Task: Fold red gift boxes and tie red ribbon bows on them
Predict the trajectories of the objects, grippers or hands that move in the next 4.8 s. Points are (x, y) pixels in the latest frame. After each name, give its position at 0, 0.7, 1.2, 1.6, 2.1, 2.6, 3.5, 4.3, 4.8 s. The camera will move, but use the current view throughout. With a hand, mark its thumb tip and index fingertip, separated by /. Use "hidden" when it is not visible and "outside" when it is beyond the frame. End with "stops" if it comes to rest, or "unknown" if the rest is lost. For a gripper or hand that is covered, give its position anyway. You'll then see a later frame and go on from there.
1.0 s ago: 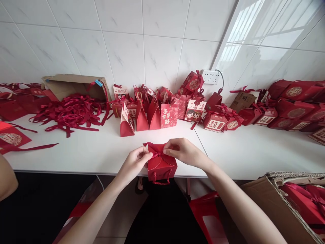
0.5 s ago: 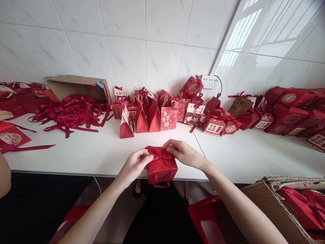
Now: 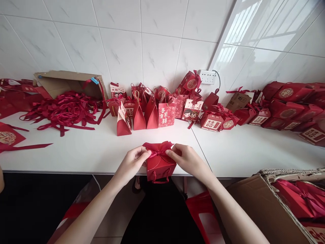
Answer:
red gift box with ribbon bow and cord handles: (160, 163) (160, 162) (160, 160) (157, 150) (158, 150) (163, 150) stops
left hand: (152, 150)/(150, 157) (150, 155)/(143, 161) (148, 153)/(147, 151) (138, 138)/(133, 130) (150, 148)/(146, 146) (155, 163)/(157, 162) (157, 177)/(161, 163) (165, 140)/(164, 142) (163, 142)/(162, 144)
right hand: (166, 150)/(176, 159) (172, 150)/(176, 156) (176, 149)/(177, 158) (186, 155)/(179, 160) (173, 152)/(173, 164) (173, 154)/(174, 164) (171, 168)/(171, 180) (169, 167)/(171, 183) (172, 160)/(176, 171)

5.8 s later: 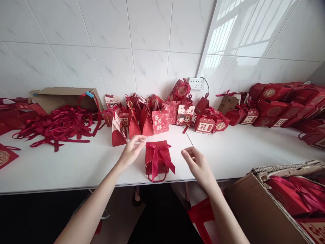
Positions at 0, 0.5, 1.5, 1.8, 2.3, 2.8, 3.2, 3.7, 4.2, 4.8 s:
left hand: (146, 141)/(148, 139) (149, 143)/(148, 147) (152, 143)/(146, 144) (152, 147)/(150, 147) (150, 152)/(148, 153) (149, 151)/(147, 151) (149, 148)/(148, 150) (144, 146)/(135, 156) (143, 153)/(137, 164) (146, 151)/(144, 158)
right hand: (180, 150)/(181, 156) (155, 163)/(152, 160) (158, 166)/(153, 163) (158, 173)/(153, 167) (162, 173)/(154, 168) (167, 174)/(161, 168) (162, 142)/(168, 153) (162, 144)/(167, 153) (164, 147)/(168, 157) (161, 175)/(168, 141)

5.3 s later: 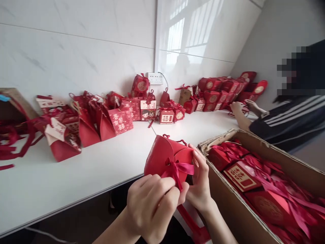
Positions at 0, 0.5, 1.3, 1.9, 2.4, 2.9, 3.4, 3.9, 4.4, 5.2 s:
red gift box with ribbon bow and cord handles: (169, 163) (227, 175) (233, 184) (246, 193) (251, 192) (258, 192) (251, 192) (251, 195) (252, 198) (269, 186)
left hand: (179, 183)/(178, 194) (238, 199)/(236, 207) (222, 184)/(217, 194) (270, 243)/outside (247, 210)/(245, 224) (245, 202)/(246, 212) (244, 200)/(249, 205) (255, 224)/(250, 228) (260, 235)/outside (199, 150)/(196, 155)
right hand: (173, 178)/(195, 153) (223, 192)/(271, 176) (227, 200)/(285, 192) (242, 210)/(308, 205) (238, 205)/(303, 200) (237, 202)/(298, 197) (234, 206)/(292, 201) (242, 210)/(304, 205) (241, 214)/(310, 209) (277, 212)/(324, 193)

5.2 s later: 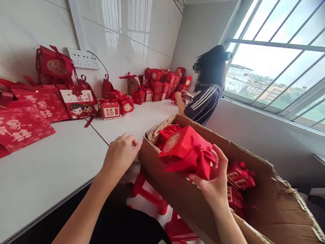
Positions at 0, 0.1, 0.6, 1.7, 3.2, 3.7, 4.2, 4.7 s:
red gift box with ribbon bow and cord handles: (187, 153) (194, 153) (207, 153) (154, 131) (55, 119) (49, 136) (53, 136) (47, 137)
left hand: (142, 141)/(140, 147) (154, 144)/(153, 143) (166, 152)/(166, 151) (150, 130)/(142, 116) (43, 128)/(12, 109) (33, 143)/(17, 126) (40, 139)/(27, 135) (28, 139)/(19, 135)
right hand: (191, 170)/(209, 147) (210, 157)/(203, 148) (228, 154)/(204, 152) (160, 139)/(168, 120) (67, 124)/(70, 103) (58, 132)/(56, 131) (58, 141)/(69, 119) (51, 143)/(64, 120)

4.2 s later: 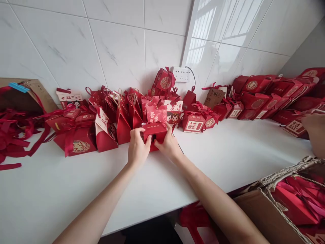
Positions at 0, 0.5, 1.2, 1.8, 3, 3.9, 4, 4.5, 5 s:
red gift box with ribbon bow and cord handles: (154, 136) (152, 136) (152, 136) (152, 136) (152, 136) (158, 141) (153, 141) (153, 139) (149, 138)
left hand: (148, 136)/(144, 131) (144, 134)/(142, 130) (147, 135)/(142, 129) (148, 136)/(144, 127) (149, 144)/(151, 136) (148, 145)/(149, 139) (148, 143)/(147, 139) (147, 142)/(149, 140) (142, 137)/(143, 132)
right hand: (155, 140)/(165, 123) (152, 141)/(163, 123) (153, 142)/(164, 123) (153, 142)/(164, 122) (154, 140)/(161, 125) (155, 144)/(159, 130) unknown

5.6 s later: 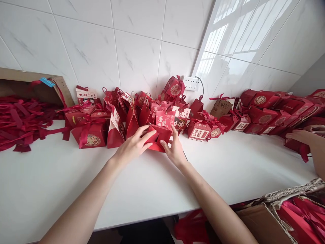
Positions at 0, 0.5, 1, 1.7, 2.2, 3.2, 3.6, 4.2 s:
red gift box with ribbon bow and cord handles: (159, 138) (158, 138) (154, 139) (155, 139) (157, 137) (164, 142) (190, 120) (155, 87)
left hand: (149, 142)/(154, 131) (150, 143)/(156, 129) (150, 142)/(151, 134) (151, 137)/(144, 124) (154, 138)/(155, 130) (156, 146)/(151, 121) (159, 151)/(156, 134) (158, 163)/(166, 161)
right hand: (161, 140)/(169, 125) (156, 155)/(165, 125) (160, 151)/(158, 129) (159, 152)/(167, 124) (162, 145)/(163, 130) (175, 139)/(177, 132) (195, 119)/(199, 114) (144, 67)/(162, 56)

